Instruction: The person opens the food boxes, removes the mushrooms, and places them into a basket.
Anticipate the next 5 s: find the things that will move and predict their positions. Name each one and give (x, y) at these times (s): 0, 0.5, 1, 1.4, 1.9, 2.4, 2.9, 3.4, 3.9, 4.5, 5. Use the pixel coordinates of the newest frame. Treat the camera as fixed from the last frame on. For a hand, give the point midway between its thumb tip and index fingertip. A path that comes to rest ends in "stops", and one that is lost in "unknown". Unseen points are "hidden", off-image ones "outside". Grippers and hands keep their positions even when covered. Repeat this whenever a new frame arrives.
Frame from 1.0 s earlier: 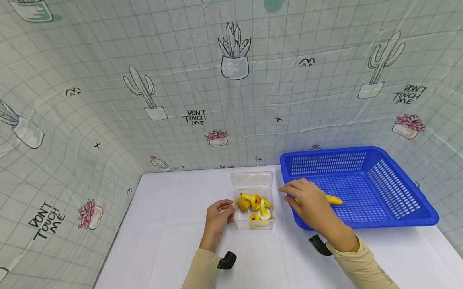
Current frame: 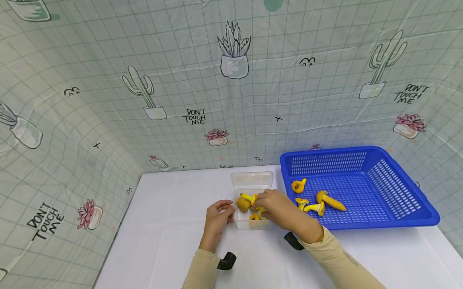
yellow chanterelle mushroom: (255, 217) (255, 217) (255, 217) (255, 217) (253, 216) (252, 216) (251, 214) (258, 207) (267, 205) (292, 198) (310, 191)
right hand: (258, 211) (256, 214) (254, 213) (252, 212) (251, 213) (251, 215) (248, 209) (257, 198) (269, 196) (294, 191) (313, 186)

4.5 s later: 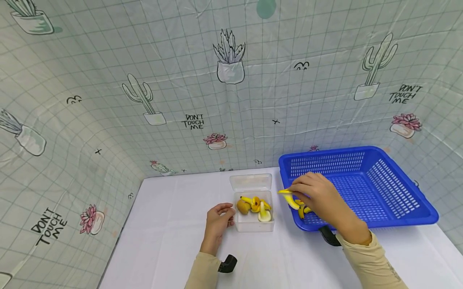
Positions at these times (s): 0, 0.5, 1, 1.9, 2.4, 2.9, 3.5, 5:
yellow chanterelle mushroom: (290, 199) (308, 192) (315, 190) (318, 189) (313, 193) (307, 198) stops
right hand: (293, 192) (311, 187) (318, 185) (321, 184) (300, 192) (271, 203) (262, 207) (261, 207)

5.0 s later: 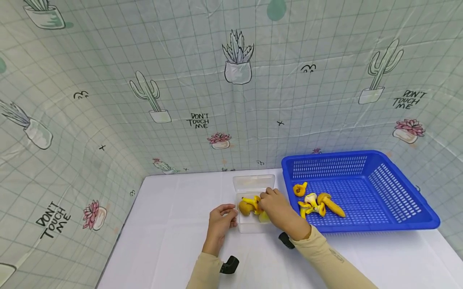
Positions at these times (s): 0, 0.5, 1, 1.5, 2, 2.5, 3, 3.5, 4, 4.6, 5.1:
yellow chanterelle mushroom: (264, 215) (262, 211) (266, 202) (284, 194) (308, 186) (320, 194) stops
yellow chanterelle mushroom: (253, 204) (253, 204) (253, 204) (253, 204) (253, 204) (253, 204) (253, 204) (253, 204) (253, 204) (257, 214) (258, 213)
right hand: (263, 208) (266, 206) (273, 200) (292, 193) (315, 187) (324, 183) (315, 187) (283, 199) (261, 208) (256, 209) (257, 211)

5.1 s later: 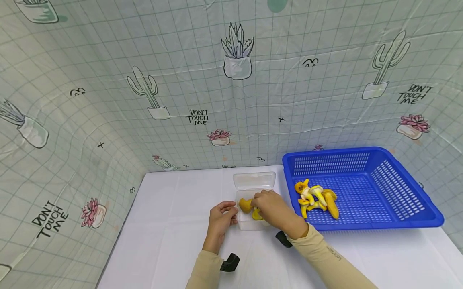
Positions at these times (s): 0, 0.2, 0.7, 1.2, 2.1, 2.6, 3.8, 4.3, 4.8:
yellow chanterelle mushroom: (258, 213) (257, 213) (255, 208) (260, 200) (297, 188) (317, 189) hidden (325, 217) (325, 217)
right hand: (257, 208) (257, 207) (257, 202) (264, 195) (303, 183) (320, 181) (278, 195) (265, 206) (264, 212)

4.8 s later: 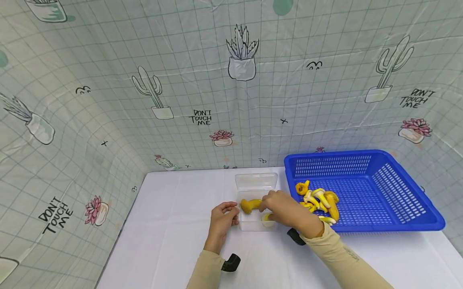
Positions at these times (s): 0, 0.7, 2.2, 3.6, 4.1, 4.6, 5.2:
yellow chanterelle mushroom: (268, 219) (268, 218) (278, 197) (324, 179) (323, 182) (322, 186) (322, 186)
right hand: (266, 214) (268, 210) (286, 195) (334, 161) (305, 176) (265, 203) (252, 202)

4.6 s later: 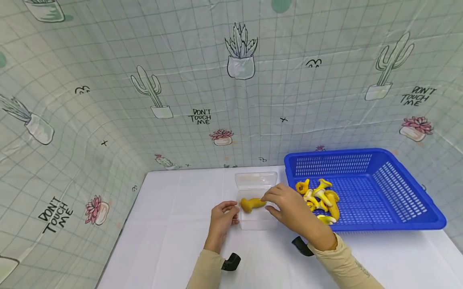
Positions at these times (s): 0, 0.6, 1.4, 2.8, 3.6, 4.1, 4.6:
large brownish-orange mushroom: (252, 204) (249, 205) (247, 205) (256, 202) (279, 195) (300, 189) (324, 186)
right hand: (265, 203) (252, 201) (248, 203) (256, 202) (280, 195) (302, 190) (324, 188)

